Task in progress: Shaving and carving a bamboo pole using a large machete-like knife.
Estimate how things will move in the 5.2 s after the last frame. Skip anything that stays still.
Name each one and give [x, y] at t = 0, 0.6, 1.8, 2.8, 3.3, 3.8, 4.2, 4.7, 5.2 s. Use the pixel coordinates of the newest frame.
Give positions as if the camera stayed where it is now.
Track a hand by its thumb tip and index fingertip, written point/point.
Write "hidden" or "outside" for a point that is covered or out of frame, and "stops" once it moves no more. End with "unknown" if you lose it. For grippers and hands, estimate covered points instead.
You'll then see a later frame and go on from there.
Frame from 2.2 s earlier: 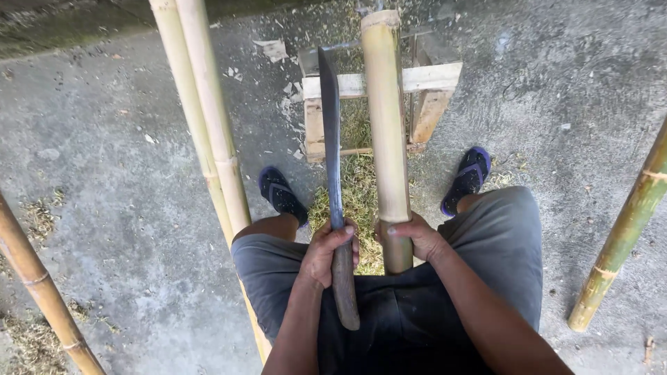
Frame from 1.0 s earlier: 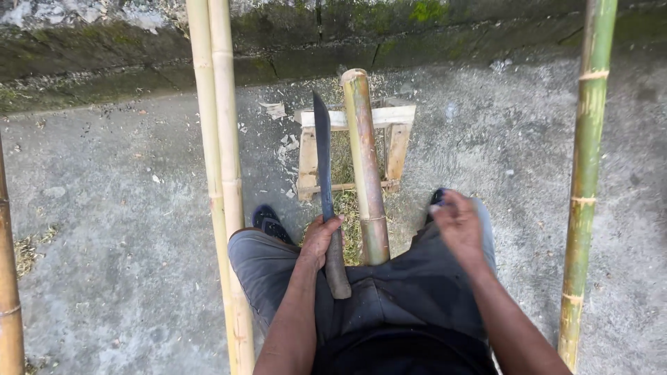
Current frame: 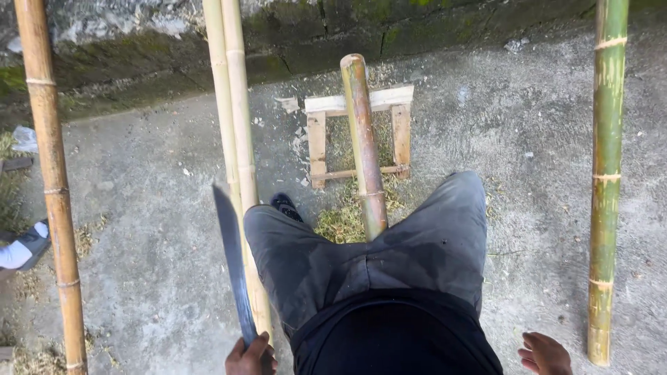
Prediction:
machete with wooden handle: [243, 307] [276, 250] [339, 129] [330, 105] [331, 110] [330, 107] [328, 97] [316, 86] [311, 117]
short, partly shaved bamboo pole: [366, 154] [366, 154] [373, 153] [370, 161] [371, 162] [372, 165] stops
left hand: [263, 333]/[265, 337] [283, 291]/[276, 304] [302, 153]/[298, 147] [289, 105]/[290, 100] [293, 110]/[295, 105] [291, 119]/[295, 114] [290, 112]/[288, 106] [286, 102]/[285, 93] [312, 147]/[303, 143]
right hand: [520, 329]/[524, 330] [516, 268]/[524, 259] [359, 181]/[385, 161] stops

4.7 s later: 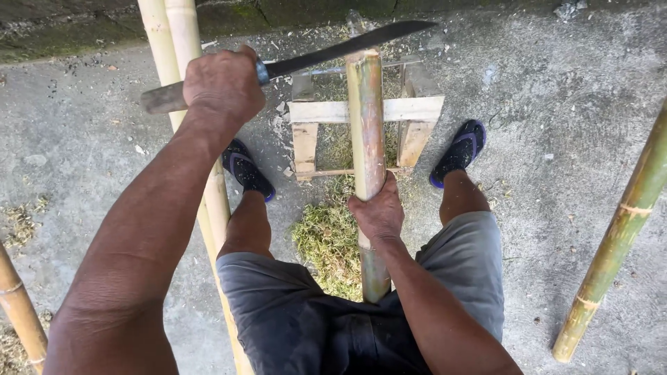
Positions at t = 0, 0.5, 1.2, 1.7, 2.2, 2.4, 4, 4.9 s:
machete with wooden handle: [292, 65] [287, 105] [358, 276] [362, 285] [297, 280] [321, 301] [341, 58] [355, 192]
left hand: [247, 92]/[245, 74] [289, 148]/[278, 140] [338, 340]/[336, 332] [346, 334]/[339, 308] [296, 319]/[305, 327] [308, 309]/[298, 309] [333, 66]/[309, 72] [344, 203]/[320, 205]
right hand: [353, 200]/[384, 172] [351, 199]/[386, 169] [423, 213]/[403, 206] [407, 238]/[399, 233] [365, 319]/[364, 295] [384, 301]/[379, 257] [406, 60]/[420, 42] [409, 195]/[430, 180]

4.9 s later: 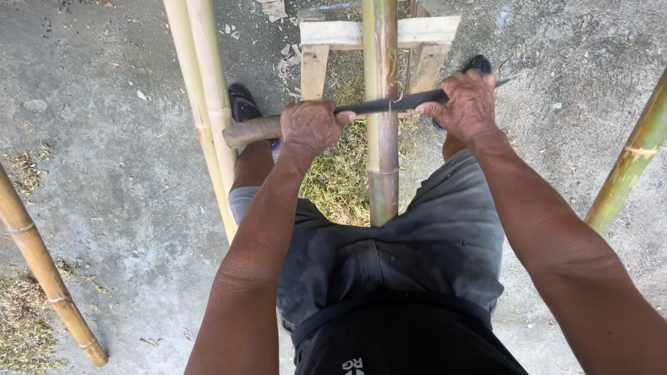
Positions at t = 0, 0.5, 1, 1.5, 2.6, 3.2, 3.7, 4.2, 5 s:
machete with wooden handle: [365, 107] [364, 162] [362, 10] outside [364, 149] outside outside [350, 102] [351, 21]
left hand: [356, 113]/[330, 119] [352, 173]/[329, 170] [342, 16]/[313, 30] outside [348, 155]/[323, 159] outside [326, 2]/[302, 18] [332, 113]/[308, 125] [327, 31]/[303, 50]
right hand: [418, 112]/[440, 99] [418, 167]/[437, 149] [423, 12]/[432, 1] unknown

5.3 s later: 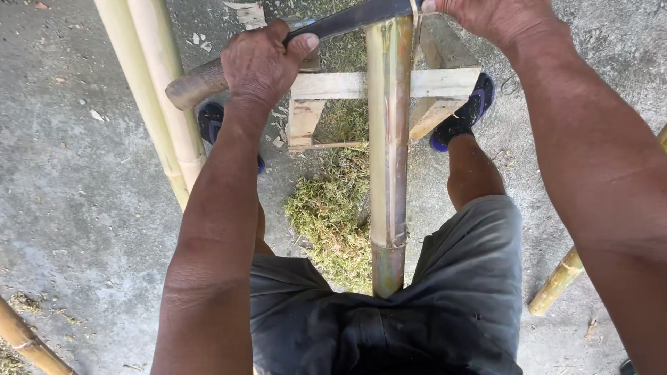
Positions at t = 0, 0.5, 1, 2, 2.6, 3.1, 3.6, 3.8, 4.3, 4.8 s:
machete with wooden handle: [342, 21] [340, 68] [347, 178] [367, 255] [357, 257] [348, 261] [325, 272] [338, 252] [339, 88] [332, 18]
left hand: [316, 40]/[286, 46] [317, 86]/[288, 91] [329, 191]/[299, 195] [348, 260]/[326, 251] [341, 271]/[320, 260] [328, 277]/[308, 267] [309, 288]/[288, 280] [322, 264]/[299, 258] [326, 97]/[293, 106] [319, 31]/[290, 37]
right hand: [424, 9]/outside [425, 62]/[444, 41] [414, 181]/[440, 168] [537, 246]/[578, 224] [522, 245]/[542, 231] [522, 247]/[538, 229] [482, 257]/[507, 233] [415, 236]/[433, 195] [424, 76]/[437, 34] outside

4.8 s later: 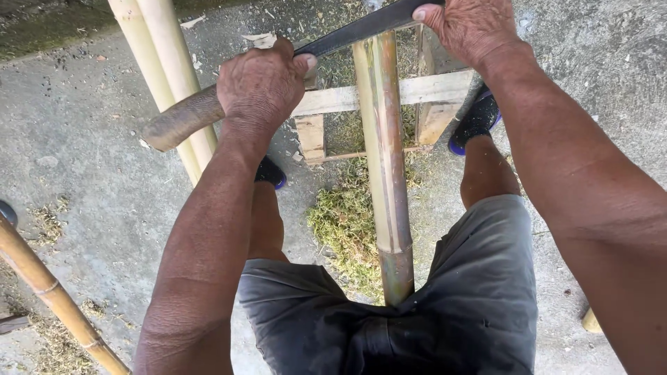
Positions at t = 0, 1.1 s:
machete with wooden handle: [325, 44] [354, 235]
left hand: [310, 61]/[285, 67] [346, 254]/[325, 257]
right hand: [410, 16]/[428, 7] [428, 209]/[442, 182]

